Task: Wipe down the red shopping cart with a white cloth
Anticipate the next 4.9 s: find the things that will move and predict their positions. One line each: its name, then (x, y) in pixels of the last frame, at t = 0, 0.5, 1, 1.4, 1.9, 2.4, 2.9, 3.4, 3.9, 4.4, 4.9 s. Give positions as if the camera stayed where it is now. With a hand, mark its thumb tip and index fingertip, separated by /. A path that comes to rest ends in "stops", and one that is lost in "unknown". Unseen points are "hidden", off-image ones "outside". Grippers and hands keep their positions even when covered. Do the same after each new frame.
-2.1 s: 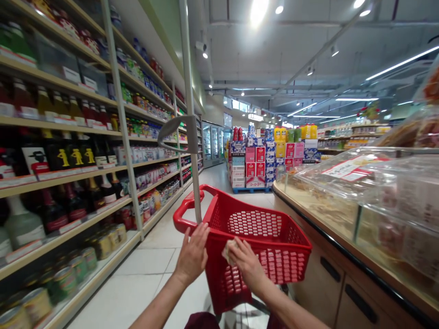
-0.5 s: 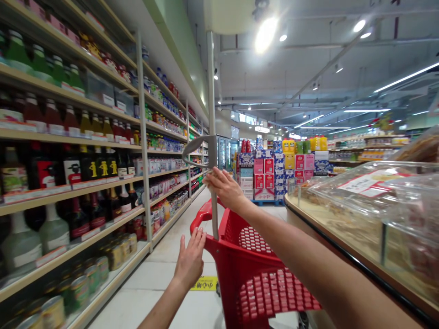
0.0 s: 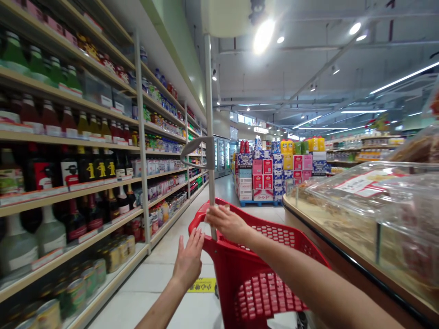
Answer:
white cloth: (209, 218) (212, 225) (269, 253) (289, 255) (318, 261) (282, 260) (300, 254) (272, 255) (244, 250) (234, 245) (267, 253)
left hand: (195, 259)/(204, 235) (195, 258)/(204, 235) (226, 260)/(232, 239) (232, 266)/(238, 244) (254, 273)/(259, 253) (263, 276)/(265, 255) (250, 274)/(253, 251) (241, 270)/(242, 247) (229, 265)/(232, 243) (221, 264)/(228, 244) (227, 266)/(232, 244)
right hand: (214, 219)/(204, 213) (218, 231)/(209, 224) (267, 255)/(261, 248) (291, 261)/(281, 251) (324, 270)/(311, 256) (300, 263)/(290, 255) (296, 260)/(288, 254) (277, 258)/(269, 253) (256, 255)/(248, 248) (244, 252)/(235, 244) (264, 256)/(256, 249)

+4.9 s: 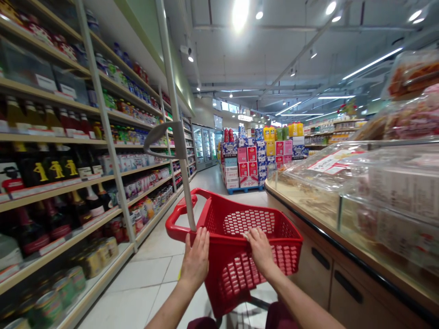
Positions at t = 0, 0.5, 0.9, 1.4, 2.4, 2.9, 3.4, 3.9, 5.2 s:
white cloth: (246, 236) (251, 239) (275, 235) (283, 251) (244, 273) (220, 261) (193, 248) (203, 271) (294, 236)
left hand: (207, 254)/(211, 233) (229, 256)/(234, 236) (236, 258)/(242, 239) (237, 262)/(244, 242) (219, 274)/(226, 254) (198, 279)/(206, 255) (182, 279)/(190, 253) (180, 269)/(185, 242) (235, 257)/(239, 237)
right hand: (243, 240)/(236, 234) (265, 242)/(255, 235) (291, 242)/(280, 232) (291, 264)/(281, 250) (245, 272)/(237, 266) (227, 269)/(218, 261) (203, 266)/(195, 258) (202, 268)/(196, 261) (296, 243)/(287, 234)

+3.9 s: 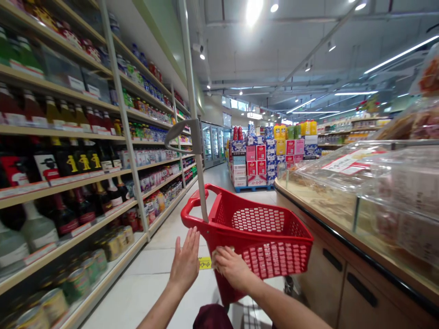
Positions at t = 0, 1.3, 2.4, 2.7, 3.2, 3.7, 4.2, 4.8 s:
white cloth: (216, 260) (306, 235) (294, 249) (279, 236) (267, 267) (242, 243) (226, 255) (195, 224)
left hand: (195, 256)/(200, 232) (246, 250)/(250, 232) (251, 255)/(257, 236) (251, 259)/(257, 241) (241, 265)/(246, 247) (223, 263)/(230, 244) (206, 267)/(213, 244) (183, 244)/(185, 221)
right hand: (215, 257)/(209, 250) (308, 242)/(298, 233) (302, 261)/(293, 249) (291, 257)/(280, 246) (268, 262)/(260, 255) (252, 257)/(242, 249) (232, 258)/(223, 252) (204, 238)/(196, 232)

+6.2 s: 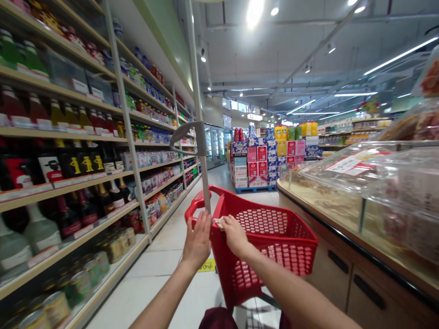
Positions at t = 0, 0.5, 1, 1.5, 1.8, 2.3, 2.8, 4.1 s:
white cloth: (219, 222) (249, 229) (290, 230) (313, 239) (302, 250) (258, 275) (245, 295) (221, 272)
left hand: (204, 238)/(209, 217) (226, 245)/(230, 227) (243, 250)/(247, 231) (250, 251)/(251, 233) (249, 253)/(252, 233) (260, 278)/(258, 258) (244, 277)/(246, 278) (228, 271)/(227, 271)
right hand: (224, 225)/(218, 220) (263, 236)/(254, 230) (293, 241)/(283, 233) (320, 251)/(308, 239) (312, 262)/(302, 251) (259, 265)/(259, 272) (239, 281)/(237, 272) (224, 279)/(220, 258)

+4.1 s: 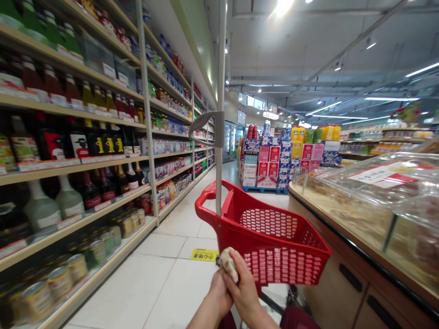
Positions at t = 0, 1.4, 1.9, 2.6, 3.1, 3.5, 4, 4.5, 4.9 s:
white cloth: (228, 264) (274, 242) (293, 271) (318, 279) (322, 243) (320, 245) (293, 236) (285, 235) (284, 236)
left hand: (235, 264)/(234, 264) (260, 272)/(265, 259) (277, 275)/(283, 262) (294, 283)/(302, 265) (279, 263)/(288, 249) (256, 249)/(260, 231) (251, 250)/(254, 230) (246, 245)/(249, 226) (240, 246)/(244, 226)
right hand: (230, 271)/(229, 251) (275, 262)/(266, 255) (292, 271)/(282, 265) (320, 278)/(308, 269) (324, 258)/(316, 247) (314, 249)/(303, 238) (307, 249)/(293, 236) (291, 244)/(279, 232) (283, 242)/(273, 229)

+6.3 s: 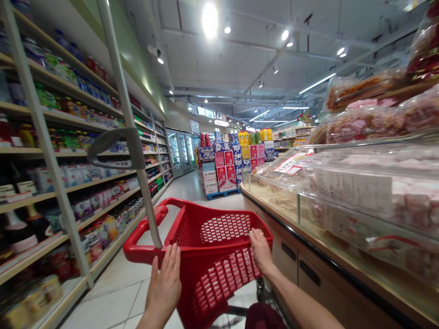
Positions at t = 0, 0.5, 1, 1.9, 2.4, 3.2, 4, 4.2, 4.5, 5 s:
white cloth: (252, 235) (232, 240) (210, 247) (148, 235) (144, 216) (180, 274) (213, 255) (226, 267) (235, 254) (248, 261)
left hand: (175, 277)/(179, 249) (175, 276)/(180, 248) (174, 279)/(179, 250) (132, 286)/(139, 251) (129, 288)/(139, 251) (151, 286)/(158, 255) (195, 279)/(203, 256) (204, 279)/(212, 254) (217, 276)/(223, 254) (232, 272)/(237, 250)
right hand: (256, 243)/(246, 233) (248, 247)/(236, 237) (219, 254)/(209, 245) (154, 241)/(141, 234) (151, 241)/(137, 235) (181, 285)/(171, 279) (219, 270)/(209, 262) (227, 272)/(218, 265) (239, 266)/(229, 259) (249, 265)/(240, 257)

